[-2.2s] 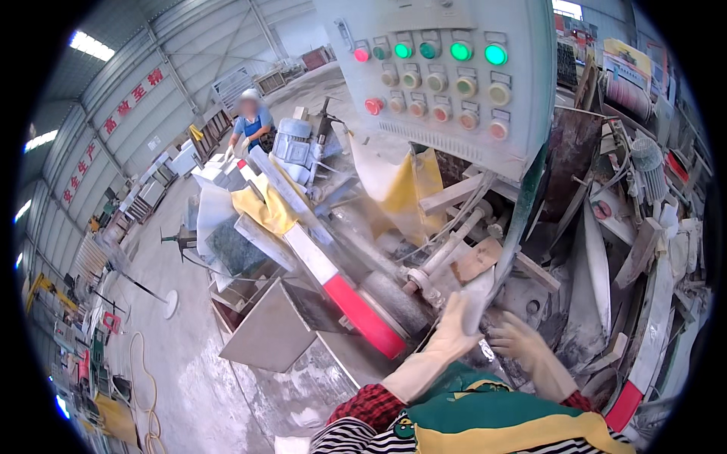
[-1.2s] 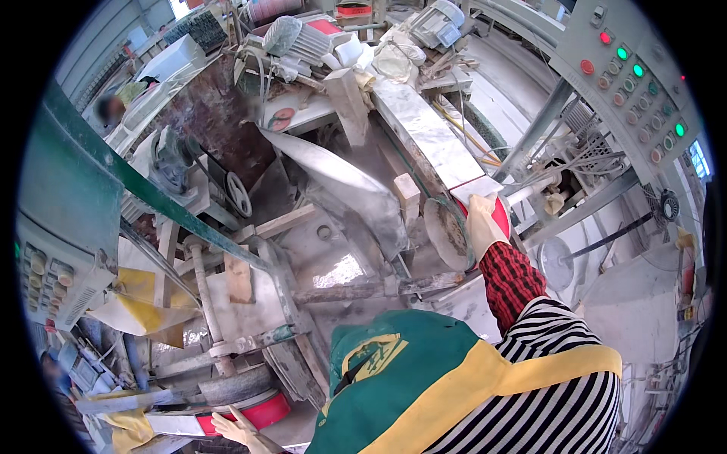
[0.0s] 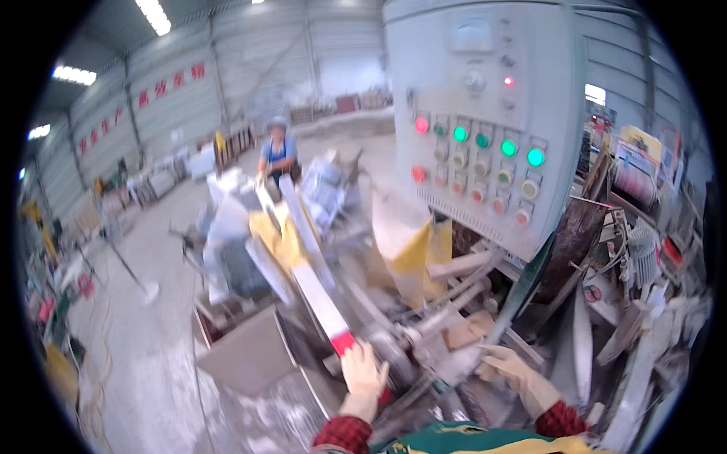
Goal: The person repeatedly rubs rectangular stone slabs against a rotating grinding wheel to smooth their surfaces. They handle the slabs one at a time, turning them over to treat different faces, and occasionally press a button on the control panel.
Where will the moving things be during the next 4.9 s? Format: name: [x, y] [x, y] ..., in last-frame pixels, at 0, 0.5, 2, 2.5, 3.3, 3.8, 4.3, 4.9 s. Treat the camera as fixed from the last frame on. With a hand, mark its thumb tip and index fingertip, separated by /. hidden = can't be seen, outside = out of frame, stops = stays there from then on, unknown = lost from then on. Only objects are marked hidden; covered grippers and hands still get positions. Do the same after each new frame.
white rectangular stone slab: hidden hidden [317, 325] [321, 335] [391, 342] [415, 358] [334, 292] [402, 337]
left hand: [376, 363]/[356, 345] [351, 354]/[332, 339] [351, 339]/[333, 324] [351, 351]/[334, 333] [401, 368]/[391, 337] [360, 348]/[346, 329] [362, 352]/[348, 337] [368, 355]/[356, 340]
right hand: [479, 357]/[474, 344] [399, 344]/[401, 342] [577, 322]/[573, 329] [420, 359]/[405, 360] [393, 359]/[391, 350] [418, 363]/[413, 351] [341, 286]/[334, 278] [409, 339]/[395, 340]

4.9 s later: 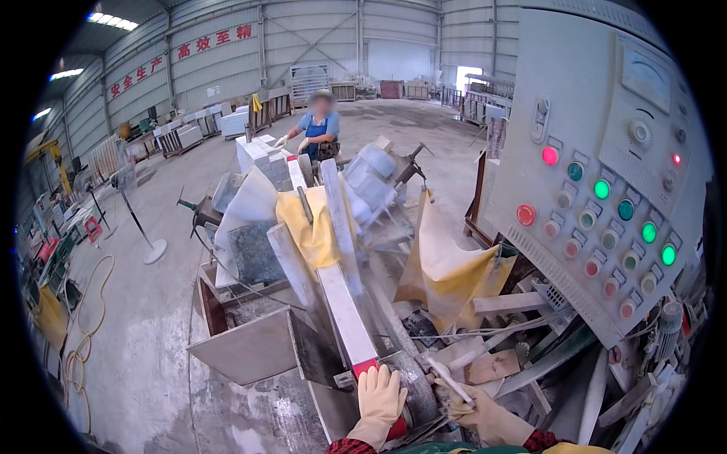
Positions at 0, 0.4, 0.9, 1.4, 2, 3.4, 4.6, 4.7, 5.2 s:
white rectangular stone slab: [450, 382] [473, 390] [454, 398] [454, 400] [448, 395] [448, 407] [470, 417] [471, 417] [453, 412]
left hand: [405, 391]/[396, 373] [406, 396]/[399, 378] [392, 366]/[378, 346] [385, 369]/[374, 348] [390, 374]/[377, 355] [402, 383]/[395, 376] [388, 374]/[368, 352] stops
right hand: [458, 387]/[441, 384] [472, 396]/[450, 389] [465, 416]/[460, 396] [461, 407]/[455, 400] [448, 422]/[449, 400] [456, 400]/[447, 392] [483, 419]/[475, 417] [480, 417]/[472, 414] [461, 410]/[453, 404]

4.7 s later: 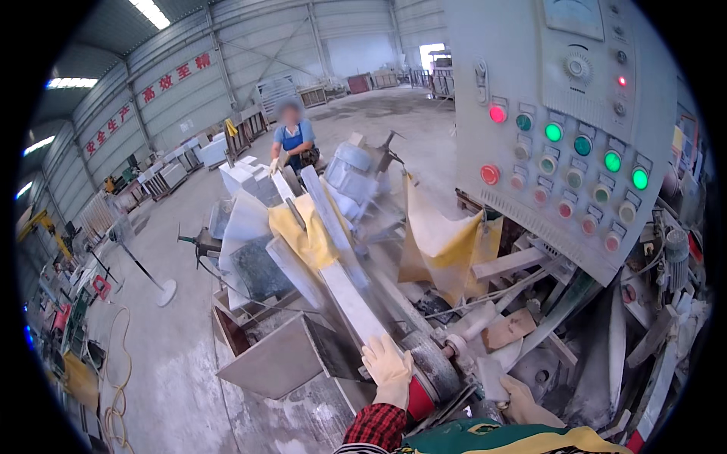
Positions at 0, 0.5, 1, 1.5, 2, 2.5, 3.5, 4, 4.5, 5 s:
white rectangular stone slab: [493, 378] [473, 375] [485, 378] [471, 366] [517, 397] [617, 430] [641, 432] [650, 424] hidden hidden
white rectangular stone slab: hidden hidden [385, 349] [386, 355] [415, 385] [481, 393] [519, 411] [604, 431] [620, 452] hidden
left hand: [407, 351]/[384, 334] [410, 355]/[387, 336] [417, 363]/[396, 343] [402, 368]/[384, 342] [417, 360]/[417, 352] [492, 371]/[493, 374] [539, 388]/[530, 388] [594, 391]/[591, 383] [453, 348]/[442, 342] [422, 356]/[397, 339]
right hand: [504, 377]/[496, 375] [484, 373]/[475, 368] [493, 382]/[485, 378] [482, 370]/[473, 358] [520, 405]/[521, 391] [604, 437]/[618, 432] [626, 426]/[626, 430] [602, 441]/[607, 433] [619, 451]/[624, 453] [625, 382]/[625, 377]

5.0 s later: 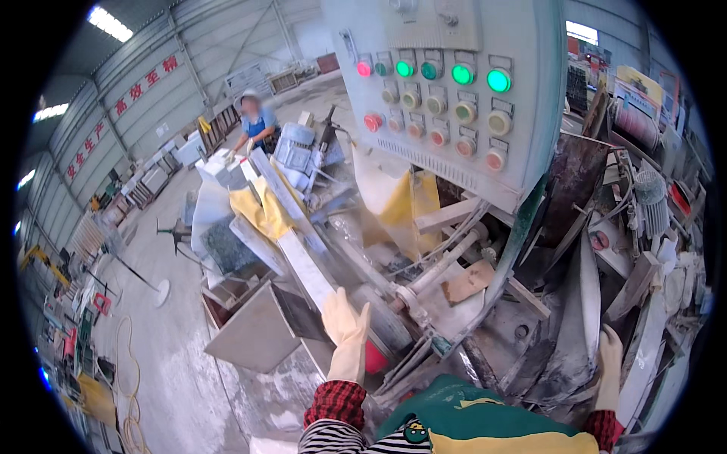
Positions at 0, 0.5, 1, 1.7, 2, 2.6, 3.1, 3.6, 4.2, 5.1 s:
white rectangular stone slab: [333, 304] [338, 304] [386, 304] [572, 365] [616, 400] [613, 413] [613, 422] hidden hidden hidden
left hand: [367, 307]/[341, 291] [360, 311]/[336, 297] [398, 321]/[383, 294] [370, 324]/[350, 303] [371, 330]/[353, 308] [359, 332]/[345, 320] [364, 332]/[345, 311] [387, 335]/[361, 319] [350, 297]/[328, 282] [355, 303]/[333, 288]
right hand: [601, 338]/[602, 332] [481, 349]/[480, 333] [456, 344]/[452, 335] [569, 373]/[584, 361] [605, 400]/[615, 396] [609, 414]/[616, 414] [613, 414]/[614, 413] [607, 346]/[607, 339] [468, 346]/[468, 331] [453, 351]/[452, 338]

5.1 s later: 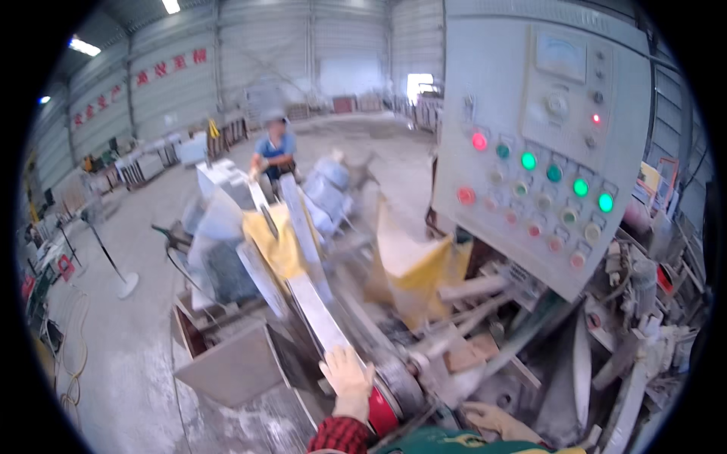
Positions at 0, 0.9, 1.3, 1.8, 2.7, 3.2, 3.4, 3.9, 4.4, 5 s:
white rectangular stone slab: [340, 352] [373, 379] [425, 378] [456, 383] [431, 379] [419, 359] [416, 337] [452, 386] [462, 400] [513, 421]
left hand: [371, 367]/[349, 348] [390, 391]/[360, 366] [438, 404]/[431, 363] [368, 355]/[353, 337] [371, 361]/[359, 344] [375, 363]/[362, 347] [376, 367]/[362, 350] [381, 369]/[367, 357] [383, 372]/[372, 360] [372, 377]/[347, 358]
right hand: [467, 418]/[463, 406] [439, 413]/[432, 406] [430, 393]/[421, 384] [458, 399]/[455, 383] [450, 374]/[441, 375] [434, 365]/[427, 360] [431, 367]/[427, 352] [466, 388]/[465, 402] [475, 399]/[463, 405] [519, 428]/[515, 422]

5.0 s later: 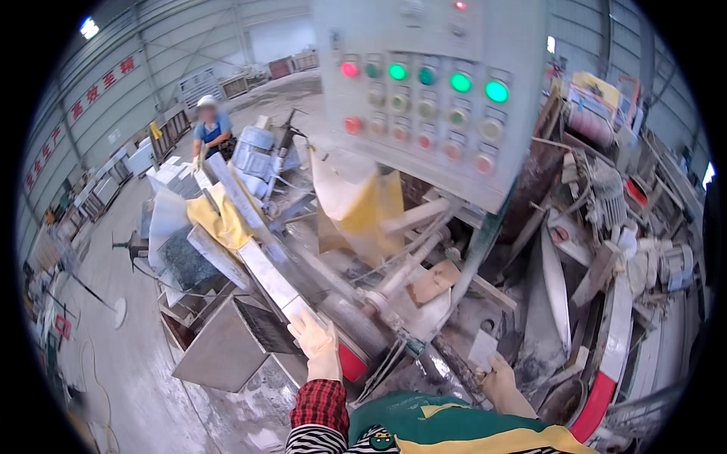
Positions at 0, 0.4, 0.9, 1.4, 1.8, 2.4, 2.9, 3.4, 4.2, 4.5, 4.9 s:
white rectangular stone slab: [483, 350] [560, 370] [599, 391] [599, 389] [604, 377] hidden hidden hidden hidden hidden hidden
white rectangular stone slab: [300, 313] [319, 328] [381, 317] [467, 351] [494, 363] [559, 357] [592, 398] hidden hidden hidden hidden
white rectangular stone slab: hidden hidden hidden hidden hidden hidden hidden hidden [298, 304] [295, 310] [340, 340]
left hand: [331, 324]/[302, 310] [344, 340]/[318, 322] [387, 330]/[370, 309] [467, 371]/[462, 341] [497, 385]/[504, 356] [427, 334]/[422, 311] [317, 324]/[305, 313] [340, 336]/[325, 328] [325, 308]/[302, 293] [320, 316]/[300, 301] [359, 349]/[343, 328]
right hand: [493, 356]/[488, 350] [553, 382]/[564, 368] [589, 392]/[599, 394] [580, 388]/[589, 387] [588, 380]/[588, 376] [557, 364]/[568, 361] [584, 401]/[596, 402] [592, 384]/[597, 379] [481, 370]/[480, 361] [481, 384]/[481, 376] [437, 366]/[433, 356]

